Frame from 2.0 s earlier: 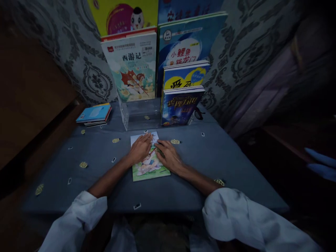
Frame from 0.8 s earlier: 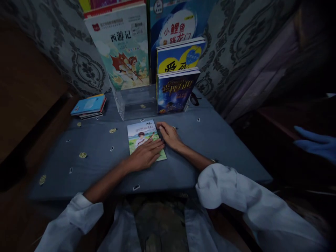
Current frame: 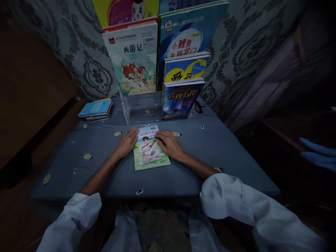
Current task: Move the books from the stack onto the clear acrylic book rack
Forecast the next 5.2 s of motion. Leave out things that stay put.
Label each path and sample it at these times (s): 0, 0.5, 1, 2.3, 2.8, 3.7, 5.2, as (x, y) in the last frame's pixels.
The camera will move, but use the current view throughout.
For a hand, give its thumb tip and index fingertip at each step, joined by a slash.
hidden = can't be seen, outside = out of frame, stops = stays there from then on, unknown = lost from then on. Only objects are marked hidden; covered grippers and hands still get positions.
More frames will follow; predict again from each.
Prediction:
green paperback with boy playing guitar on cover: (150, 146) (150, 146) (150, 146) (150, 146) (150, 146) (147, 139) (146, 143)
left hand: (137, 138)/(140, 130) (134, 136)/(137, 130) (135, 146)/(138, 137) (157, 163)/(160, 151) (137, 136)/(136, 130) (136, 126)/(135, 125) (141, 136)/(143, 129)
right hand: (158, 140)/(153, 137) (144, 138)/(141, 131) (152, 134)/(150, 127) (153, 134)/(151, 127) (153, 134)/(151, 127) (155, 128)/(155, 128) (158, 140)/(152, 134)

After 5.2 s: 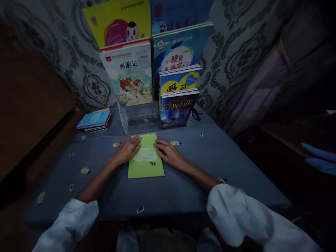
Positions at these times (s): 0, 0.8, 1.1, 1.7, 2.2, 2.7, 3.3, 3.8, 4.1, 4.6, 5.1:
green paperback with boy playing guitar on cover: (145, 155) (145, 154) (145, 154) (145, 154) (145, 154) (145, 154) (145, 154) (144, 163) (147, 181) (140, 183) (139, 145)
left hand: (139, 147)/(141, 139) (154, 150)/(159, 143) (155, 171)/(165, 163) (147, 161)/(153, 152) (134, 154)/(137, 145) (135, 189)/(144, 175) (152, 183)/(154, 166) (150, 204)/(148, 177) (135, 215)/(146, 200) (124, 206)/(130, 190) (127, 154)/(125, 144)
right hand: (157, 151)/(151, 145) (159, 148)/(154, 140) (160, 148)/(153, 140) (156, 153)/(152, 144) (156, 153)/(152, 144) (155, 153)/(152, 145) (156, 154)/(151, 146) (156, 178)/(151, 162) (167, 217)/(156, 185) (169, 199)/(156, 184) (156, 151)/(152, 152)

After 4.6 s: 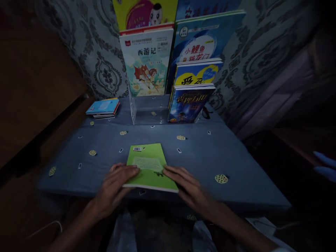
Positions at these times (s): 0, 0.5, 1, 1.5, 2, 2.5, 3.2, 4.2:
green paperback with boy playing guitar on cover: (149, 166) (149, 133) (149, 145) (150, 145) (150, 145) (150, 145) (139, 145) (141, 146)
left hand: (132, 184)/(140, 170) (136, 140)/(134, 131) (136, 144)/(134, 138) (145, 138)/(147, 132) (158, 136)/(162, 131) (162, 163)/(168, 156) (146, 161)/(146, 158) (154, 149)/(151, 151)
right hand: (173, 185)/(162, 170) (164, 141)/(159, 142) (164, 146)/(161, 145) (163, 147)/(158, 145) (163, 147)/(157, 144) (167, 143)/(161, 139) (161, 140)/(157, 137) (167, 134)/(161, 131)

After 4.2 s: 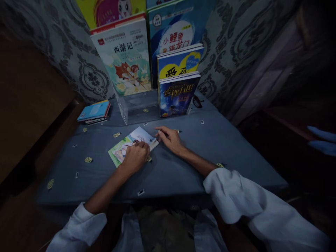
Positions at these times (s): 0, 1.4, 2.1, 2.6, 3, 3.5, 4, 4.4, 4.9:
left hand: (148, 148)/(146, 150) (135, 143)/(134, 136) (138, 159)/(143, 154) (142, 153)/(145, 147) (145, 130)/(147, 125) (140, 138)/(141, 130) (129, 134)/(126, 128) (128, 134)/(126, 129) (126, 135)/(126, 130)
right hand: (158, 131)/(152, 129) (148, 134)/(143, 130) (149, 144)/(143, 142) (146, 159)/(142, 137) (146, 160)/(142, 136) (145, 160)/(143, 138) (145, 164)/(142, 139) stops

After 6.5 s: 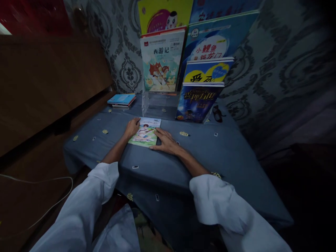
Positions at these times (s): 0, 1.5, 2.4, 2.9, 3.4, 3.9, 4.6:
left hand: (138, 122)/(141, 119) (152, 129)/(153, 122) (153, 140)/(157, 132) (148, 132)/(147, 124) (150, 127)/(152, 120) (160, 127)/(164, 123) (165, 127)/(172, 123)
right hand: (148, 148)/(151, 131) (157, 125)/(157, 120) (156, 131)/(155, 125) (160, 132)/(160, 126) (164, 133)/(164, 127) stops

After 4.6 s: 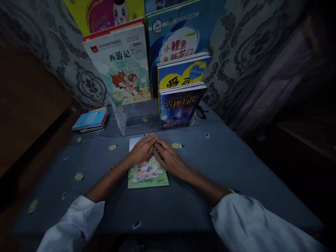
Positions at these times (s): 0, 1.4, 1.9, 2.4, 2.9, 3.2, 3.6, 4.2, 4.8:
left hand: (153, 146)/(159, 137) (135, 149)/(138, 139) (134, 149)/(138, 140) (134, 149)/(138, 140) (133, 153)/(137, 144) (130, 167)/(135, 156) (126, 199)/(134, 184) (143, 209)/(153, 193) (163, 208)/(172, 193)
right hand: (155, 153)/(150, 143) (151, 148)/(151, 138) (154, 160)/(151, 147) (160, 186)/(153, 167) (163, 194)/(155, 176) (163, 195)/(154, 177) (163, 195)/(154, 176) (167, 194)/(158, 173) (170, 194)/(159, 175)

